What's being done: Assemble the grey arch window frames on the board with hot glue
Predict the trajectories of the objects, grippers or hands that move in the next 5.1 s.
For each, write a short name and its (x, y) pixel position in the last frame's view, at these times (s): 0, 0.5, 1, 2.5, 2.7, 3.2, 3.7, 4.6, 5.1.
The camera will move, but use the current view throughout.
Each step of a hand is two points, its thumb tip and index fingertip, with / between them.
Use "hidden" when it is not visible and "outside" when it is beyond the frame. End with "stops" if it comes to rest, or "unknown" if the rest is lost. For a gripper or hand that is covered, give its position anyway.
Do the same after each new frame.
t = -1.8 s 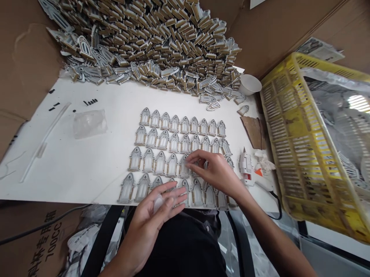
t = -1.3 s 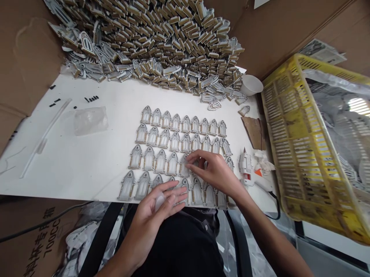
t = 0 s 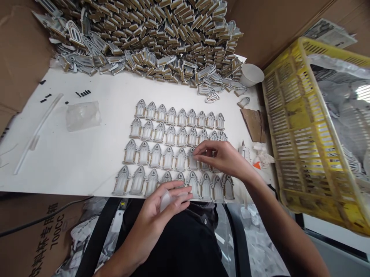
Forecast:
stack of translucent plastic panes: (165, 201) (166, 199) (181, 195) (189, 199) (193, 199) (209, 213) (187, 216) (200, 221) (203, 214)
translucent plastic pane: hidden hidden hidden hidden (209, 192) (218, 160) (217, 161) stops
translucent plastic pane: hidden hidden hidden hidden hidden hidden hidden (237, 167) (229, 162)
left hand: (181, 194)/(183, 184) (184, 191)/(184, 181) (202, 189)/(197, 182) (208, 192)/(206, 180) (216, 192)/(211, 185) (220, 206)/(230, 201) (206, 206)/(211, 205) (211, 204)/(218, 198) (214, 205)/(220, 195)
right hand: (195, 157)/(194, 157) (197, 172)/(196, 167) (212, 163)/(215, 161) (214, 194)/(208, 187) (219, 193)/(215, 190) (224, 156)/(221, 156) (222, 157)/(220, 155) (241, 164)/(239, 160) (235, 160)/(233, 159)

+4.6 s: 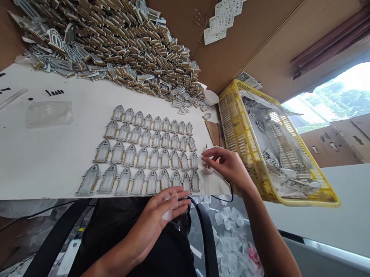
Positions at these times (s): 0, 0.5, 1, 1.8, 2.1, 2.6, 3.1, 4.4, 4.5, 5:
stack of translucent plastic panes: (168, 209) (171, 203) (171, 203) (169, 193) (166, 188) (162, 190) (164, 190) (166, 183) (168, 185) (167, 187)
translucent plastic pane: hidden hidden hidden (183, 183) (194, 157) (192, 143) stops
left hand: (178, 192)/(184, 188) (180, 193)/(186, 186) (181, 193)/(186, 185) (187, 185)/(185, 175) (181, 177)/(181, 170) (177, 181)/(179, 175) (178, 182)/(181, 175) (180, 171)/(188, 173) (182, 173)/(190, 178) (182, 174)/(189, 179)
right hand: (201, 159)/(201, 158) (199, 158)/(198, 158) (199, 159)/(198, 159) (188, 187)/(185, 180) (199, 154)/(196, 152) (195, 140)/(193, 141) (195, 143)/(193, 139) (189, 139)/(185, 139) (188, 139)/(185, 139) (188, 139)/(186, 136)

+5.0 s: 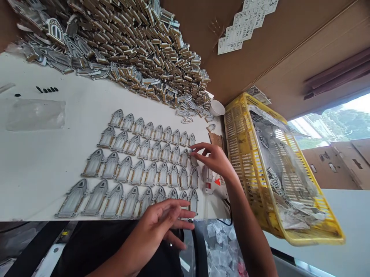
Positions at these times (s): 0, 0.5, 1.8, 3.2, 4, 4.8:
stack of translucent plastic panes: (164, 215) (158, 210) (146, 204) stops
translucent plastic pane: hidden (169, 202) (174, 157) stops
left hand: (183, 203)/(189, 204) (179, 201)/(177, 189) (163, 192)/(168, 195) (157, 194)/(162, 187) (156, 195)/(162, 189) (156, 196)/(162, 190)
right hand: (192, 154)/(190, 150) (174, 202)/(165, 196) (183, 154)/(178, 150) (170, 147)/(169, 144) (169, 148)/(168, 146) (168, 150)/(169, 147)

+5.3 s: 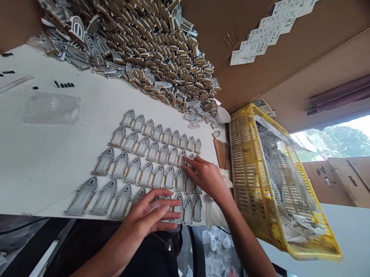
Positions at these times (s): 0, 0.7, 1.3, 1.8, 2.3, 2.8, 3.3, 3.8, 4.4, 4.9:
stack of translucent plastic panes: (154, 209) (157, 210) (155, 211) (156, 201) (151, 201) (150, 197) (137, 202) (128, 199) (133, 199) (118, 199)
translucent plastic pane: hidden (167, 196) (177, 162) (163, 152) stops
translucent plastic pane: hidden hidden hidden hidden hidden (154, 189) (154, 151) (153, 151) (151, 152) (151, 152)
translucent plastic pane: hidden hidden hidden hidden hidden hidden hidden hidden (141, 179) (140, 147)
left hand: (169, 201)/(171, 194) (170, 207)/(169, 188) (166, 212)/(168, 199) (164, 203)/(171, 201) (162, 198)/(163, 210) (158, 198)/(153, 215) (146, 202)/(149, 203) (136, 200)/(142, 197) (141, 195)/(148, 193) (127, 194)/(141, 184)
right hand: (184, 167)/(183, 159) (177, 196)/(170, 183) (181, 163)/(180, 161) (168, 149)/(166, 150) (165, 150)/(163, 150) (162, 193)/(153, 187) (160, 147)/(156, 148) (159, 146)/(155, 146) (144, 173)/(140, 168) (145, 143)/(142, 142)

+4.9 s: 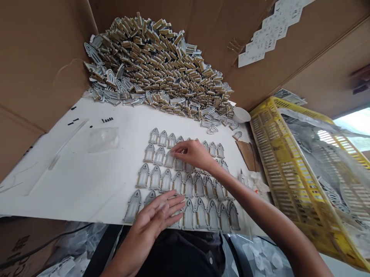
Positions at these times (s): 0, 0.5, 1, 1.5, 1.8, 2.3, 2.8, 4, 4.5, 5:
stack of translucent plastic panes: (162, 206) (162, 201) (167, 201) (156, 202) (153, 201) (160, 207) hidden (154, 204) hidden hidden
translucent plastic pane: hidden hidden (167, 183) (158, 157) stops
translucent plastic pane: hidden hidden hidden hidden hidden (156, 199) (161, 139) stops
translucent plastic pane: hidden hidden hidden hidden hidden hidden hidden hidden (148, 178) (152, 138)
left hand: (168, 202)/(177, 192) (171, 195)/(180, 202) (174, 197)/(182, 195) (160, 199)/(169, 188) (157, 196)/(169, 188) (170, 203)/(177, 214) (163, 200)/(173, 200) (158, 206)/(156, 185) (147, 202)/(153, 183) (144, 206)/(159, 192)
right hand: (173, 155)/(170, 154) (172, 157)/(170, 153) (168, 181)/(163, 176) (159, 153)/(159, 152) (158, 154)/(159, 154) (160, 202)/(152, 196) (162, 140)/(165, 138) (158, 207)/(143, 198) (151, 168)/(146, 166) (152, 132)/(155, 133)

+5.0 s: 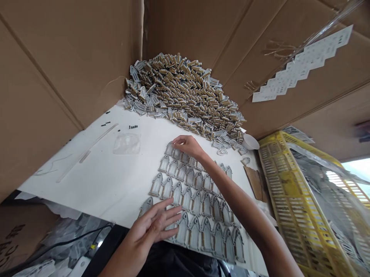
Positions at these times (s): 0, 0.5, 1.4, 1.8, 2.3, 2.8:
left hand: (163, 211)/(174, 201) (173, 210)/(179, 221) (153, 201)/(137, 222) (139, 188)/(128, 196) (139, 189)/(129, 197) (148, 181)/(141, 183)
right hand: (171, 143)/(173, 144) (170, 164)/(169, 159) (190, 152)/(188, 153) (189, 150)/(185, 151) (188, 151)/(185, 152) (186, 160)/(184, 159)

